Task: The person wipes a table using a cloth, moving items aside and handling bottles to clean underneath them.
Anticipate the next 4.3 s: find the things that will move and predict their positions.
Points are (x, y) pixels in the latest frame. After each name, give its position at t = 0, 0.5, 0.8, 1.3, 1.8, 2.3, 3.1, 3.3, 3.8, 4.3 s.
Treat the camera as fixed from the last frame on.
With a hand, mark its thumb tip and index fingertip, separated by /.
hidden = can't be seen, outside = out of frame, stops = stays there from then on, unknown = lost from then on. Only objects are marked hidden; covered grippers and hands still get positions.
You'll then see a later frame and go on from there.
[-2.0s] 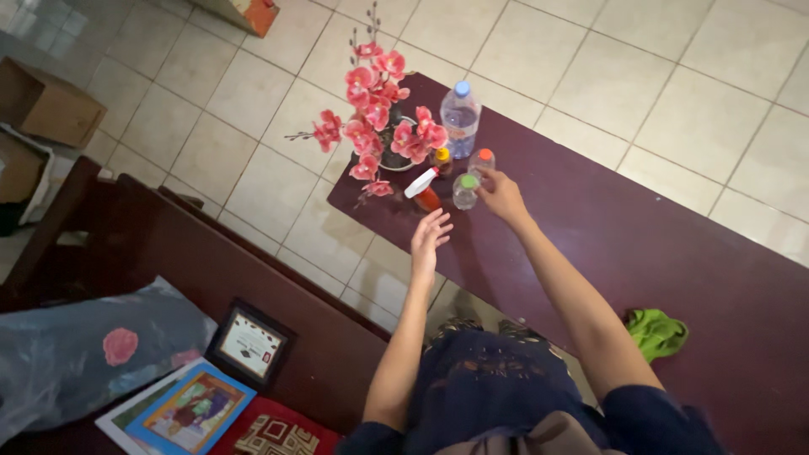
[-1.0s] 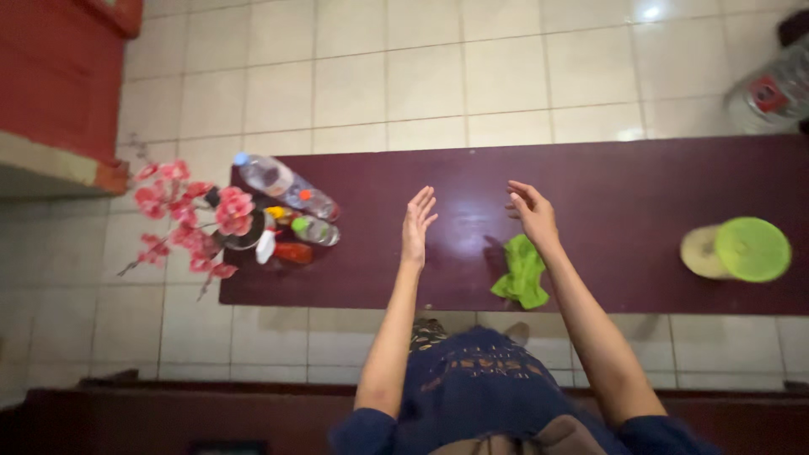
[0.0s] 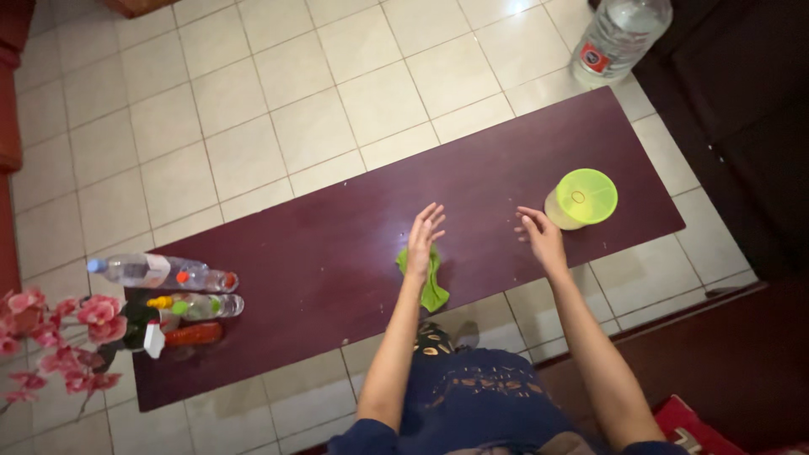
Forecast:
plastic container with lime-green lid: (582, 200) (582, 200) (582, 200) (582, 200) (582, 200) (571, 202) (503, 213) (453, 229) (364, 268) (306, 304)
left hand: (428, 219)/(434, 204) (449, 209)/(456, 194) (468, 203)/(476, 191) (523, 199)/(526, 190) (540, 183)/(541, 186) (539, 186)/(538, 194) (453, 216)/(464, 214) (402, 239)/(419, 233) (308, 292)/(332, 275) (247, 347)/(271, 318)
right hand: (526, 218)/(520, 209) (547, 226)/(542, 218) (579, 233)/(574, 224) (621, 214)/(618, 206) (608, 187)/(604, 183) (601, 185)/(591, 187) (530, 188)/(522, 187) (476, 207)/(471, 202) (387, 244)/(381, 237) (336, 273)/(329, 269)

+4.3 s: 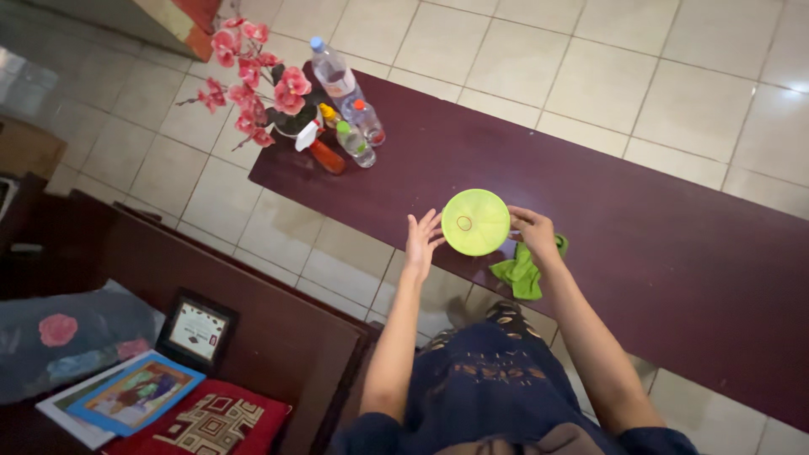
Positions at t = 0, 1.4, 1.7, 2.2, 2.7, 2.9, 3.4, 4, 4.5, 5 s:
plastic container with lime-green lid: (475, 222) (429, 156) (426, 148) (421, 139) (409, 121) stops
orange spray bottle with white nozzle: (322, 152) (322, 152) (322, 152) (322, 152) (322, 152) (354, 139) (369, 170) (446, 169) (532, 275) (568, 285)
left hand: (409, 216)/(434, 209) (381, 161)/(398, 161) (384, 153)/(403, 156) (390, 146)/(409, 150) (360, 125)/(359, 115) (352, 132)/(344, 114) (368, 148)/(358, 146) (454, 151)/(444, 150) (537, 191)/(540, 190) (561, 211)/(567, 213)
right hand: (514, 218)/(508, 210) (461, 154)/(458, 149) (459, 150)/(458, 147) (453, 149)/(453, 144) (431, 119)/(435, 110) (407, 119)/(410, 108) (393, 128)/(402, 115) (431, 165)/(453, 130) (575, 241)/(580, 241) (619, 265)/(629, 259)

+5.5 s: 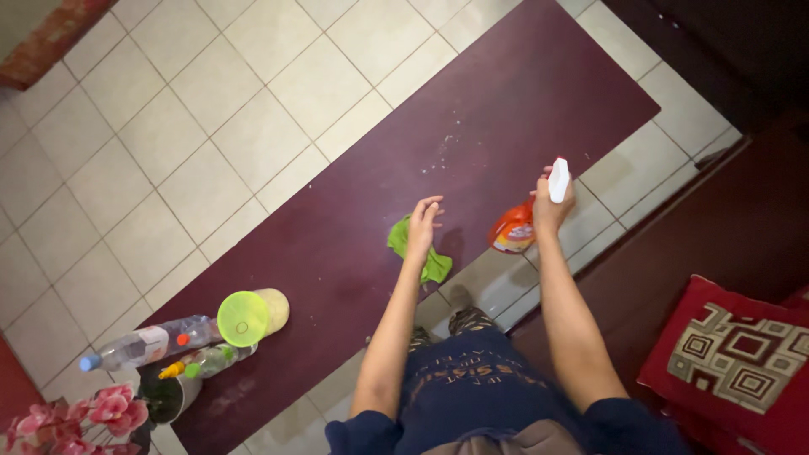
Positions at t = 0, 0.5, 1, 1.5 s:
orange spray bottle with white nozzle: (521, 222) (521, 261) (521, 269) (533, 237)
right hand: (545, 179)/(547, 170) (517, 208)/(518, 205) (515, 216)/(517, 213) (554, 189)/(553, 186)

